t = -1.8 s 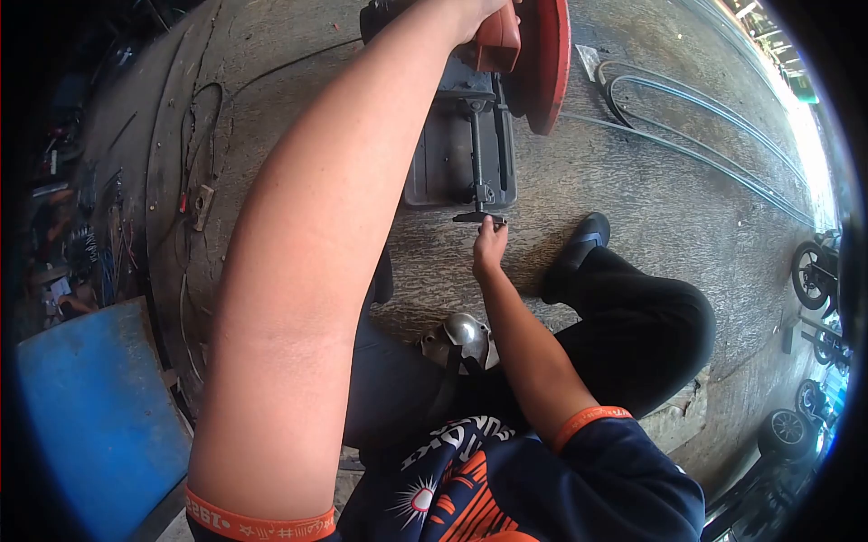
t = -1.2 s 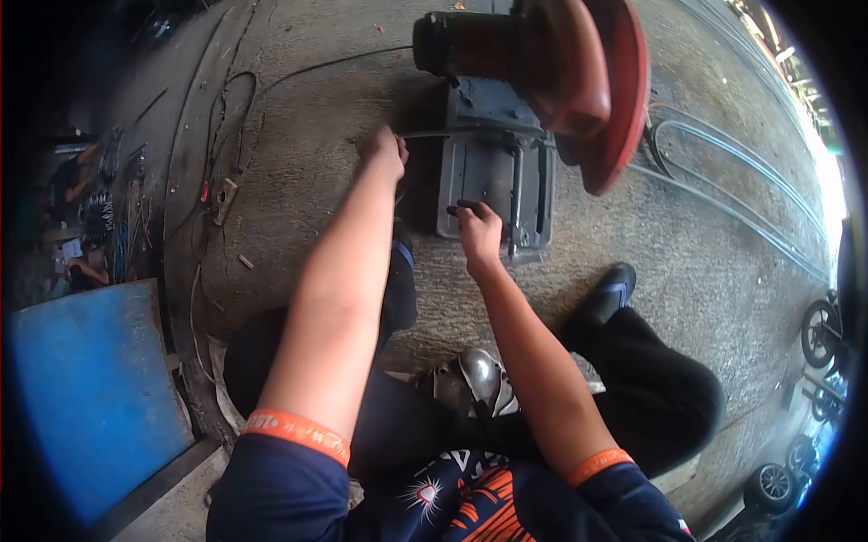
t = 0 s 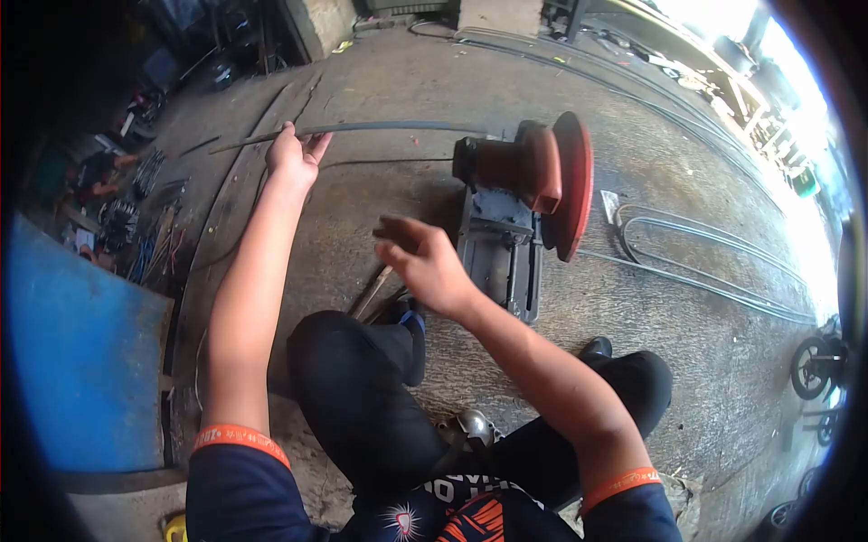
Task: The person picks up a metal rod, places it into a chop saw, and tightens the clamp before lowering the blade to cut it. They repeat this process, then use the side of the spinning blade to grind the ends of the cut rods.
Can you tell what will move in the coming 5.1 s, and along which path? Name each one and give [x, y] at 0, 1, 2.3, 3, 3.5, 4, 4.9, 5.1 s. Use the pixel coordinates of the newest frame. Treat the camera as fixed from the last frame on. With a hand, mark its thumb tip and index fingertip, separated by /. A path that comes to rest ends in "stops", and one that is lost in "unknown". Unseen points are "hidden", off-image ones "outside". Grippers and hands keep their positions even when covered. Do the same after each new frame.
red chop saw: [518, 196] [518, 196] [518, 196] [518, 196] [578, 204] [565, 198] stops
short metal rod: [339, 127] [567, 158] [560, 158] [650, 243] [586, 306] [576, 299] stops
left hand: [292, 124]/[302, 125] [523, 140]/[534, 142] [533, 145]/[541, 143] [622, 202]/[623, 204] [559, 149]/[552, 154] [562, 142]/[546, 141] stops
right hand: [387, 243]/[388, 222] [641, 177]/[630, 170] [643, 182]/[632, 175] [645, 246]/[636, 231] [587, 300]/[581, 313] [576, 291]/[566, 300] stops

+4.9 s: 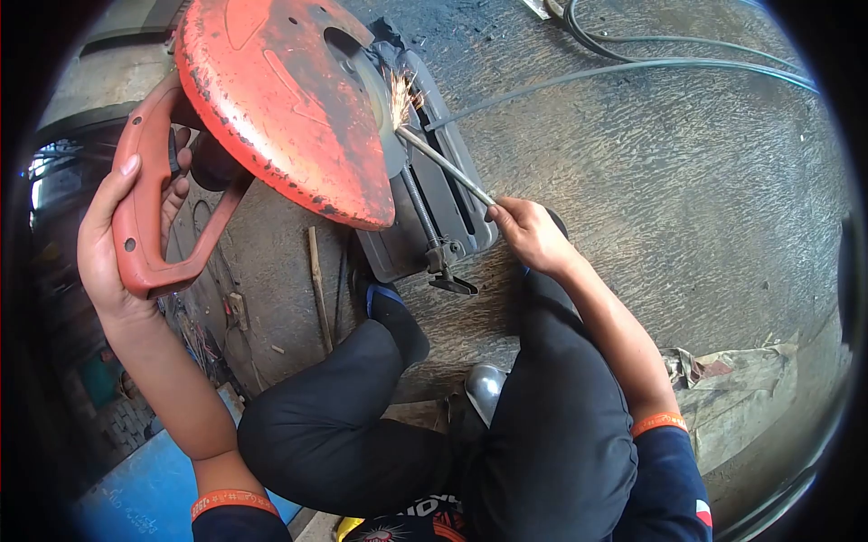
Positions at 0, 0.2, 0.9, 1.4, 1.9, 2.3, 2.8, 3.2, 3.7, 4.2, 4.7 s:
short metal rod: [507, 217] [506, 216] [510, 196] [513, 199] [510, 211] [509, 205] [499, 213] [499, 216] [501, 213] [505, 210] [514, 206]
right hand: [493, 209]/[495, 219] [492, 210]/[499, 219] [501, 199]/[494, 174] [505, 202]/[495, 179] [496, 212]/[496, 198] [497, 199]/[495, 201] [487, 205]/[487, 226] [485, 211]/[494, 226] [487, 215]/[493, 219] [495, 214]/[494, 204] [497, 205]/[502, 192]

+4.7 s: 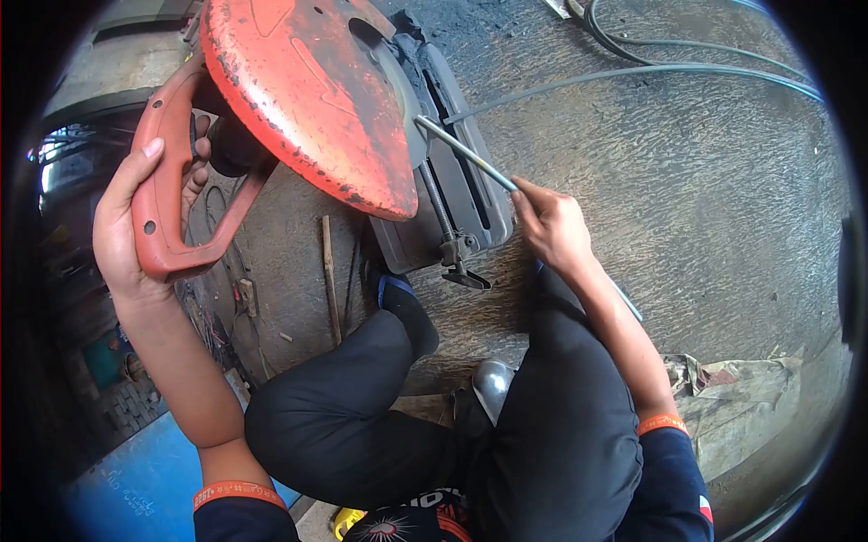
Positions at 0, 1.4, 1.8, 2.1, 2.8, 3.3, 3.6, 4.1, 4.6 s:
short metal rod: [532, 202] [519, 204] [512, 209] [510, 211] [515, 211] [510, 214] [509, 213] [512, 209] [517, 199]
right hand: [514, 200]/[520, 188] [509, 203]/[507, 194] [510, 200]/[496, 223] [501, 205]/[497, 220] [503, 217]/[503, 193] [506, 206]/[500, 224] [499, 213]/[505, 218] [499, 212]/[498, 190] [513, 190]/[508, 206]

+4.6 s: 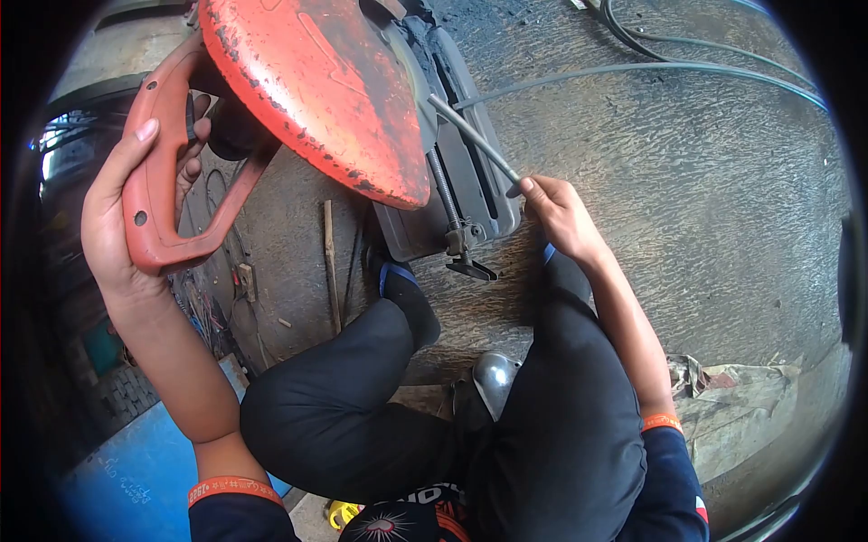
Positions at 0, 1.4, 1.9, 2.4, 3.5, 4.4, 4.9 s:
short metal rod: [529, 190] [590, 79] [587, 65] [592, 77] [523, 198] [570, 153] [577, 137]
right hand: [525, 180]/[519, 196] [554, 87]/[547, 75] [548, 75]/[537, 61] [556, 93]/[549, 76] [511, 194]/[512, 205] [545, 143]/[549, 143] [543, 132]/[555, 135]

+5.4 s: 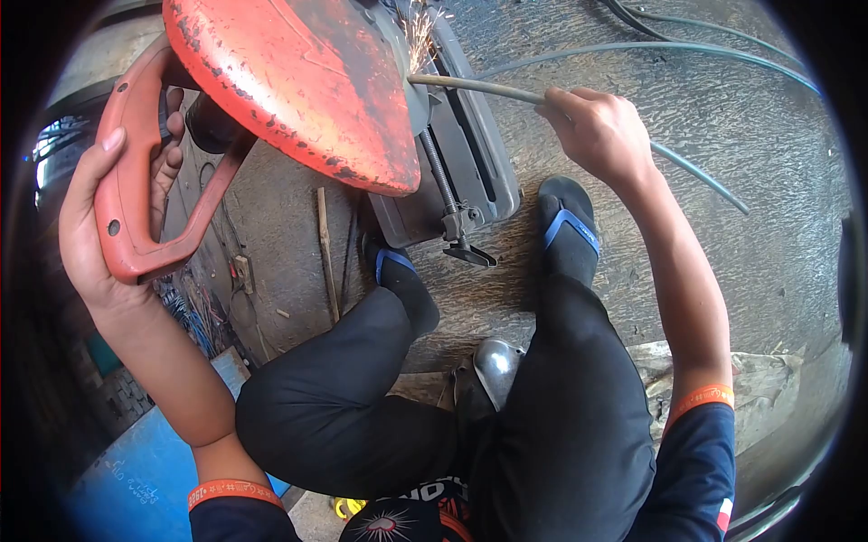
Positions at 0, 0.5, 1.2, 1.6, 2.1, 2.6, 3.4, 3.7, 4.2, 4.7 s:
short metal rod: [583, 111] [600, 86] [587, 47] [590, 54] [564, 181] [539, 200] [521, 184] stops
right hand: [545, 110]/[555, 107] [569, 86]/[560, 75] [552, 57]/[536, 42] [555, 68]/[540, 54] [553, 175]/[553, 176] [531, 193]/[520, 207] [512, 180]/[510, 184] [509, 182]/[509, 175] [508, 185]/[509, 167] [518, 175]/[503, 196]

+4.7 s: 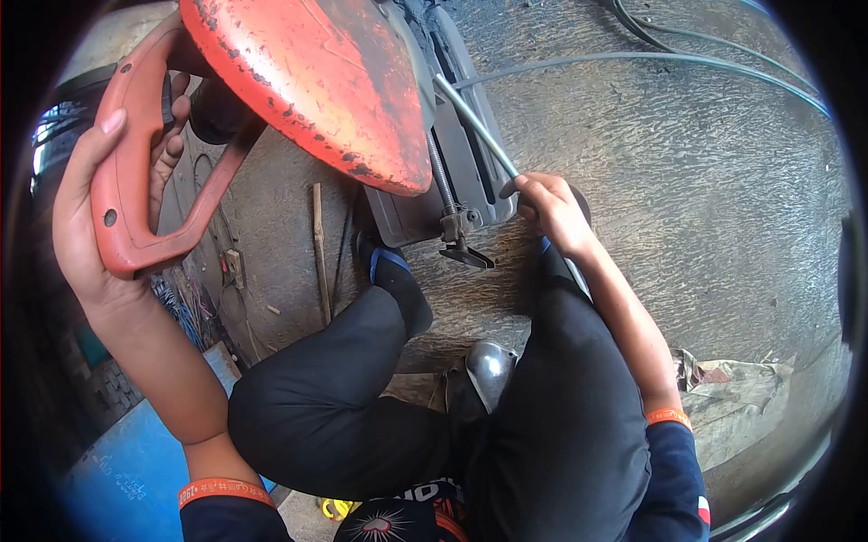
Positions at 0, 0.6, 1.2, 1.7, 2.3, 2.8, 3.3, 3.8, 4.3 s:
red chop saw: [319, 100] [317, 100] [317, 98] [317, 98] [352, 99] [303, 94] stops
short metal rod: [526, 187] [521, 195] [600, 97] [599, 60] [637, 149] outside [101, 487] [102, 434] [364, 485]
left hand: [112, 117]/[153, 85] [109, 118]/[153, 82] [110, 118]/[156, 83] [111, 117]/[156, 83] [117, 112]/[159, 80] [122, 500]/[87, 468] [121, 512]/[122, 474] [89, 408]/[90, 399] [83, 458]/[85, 421]
right hand: [521, 179]/[505, 200] [507, 188]/[512, 200] [572, 100]/[572, 84] [563, 67]/[555, 50] [613, 159]/[613, 141] outside/[519, 521] unknown

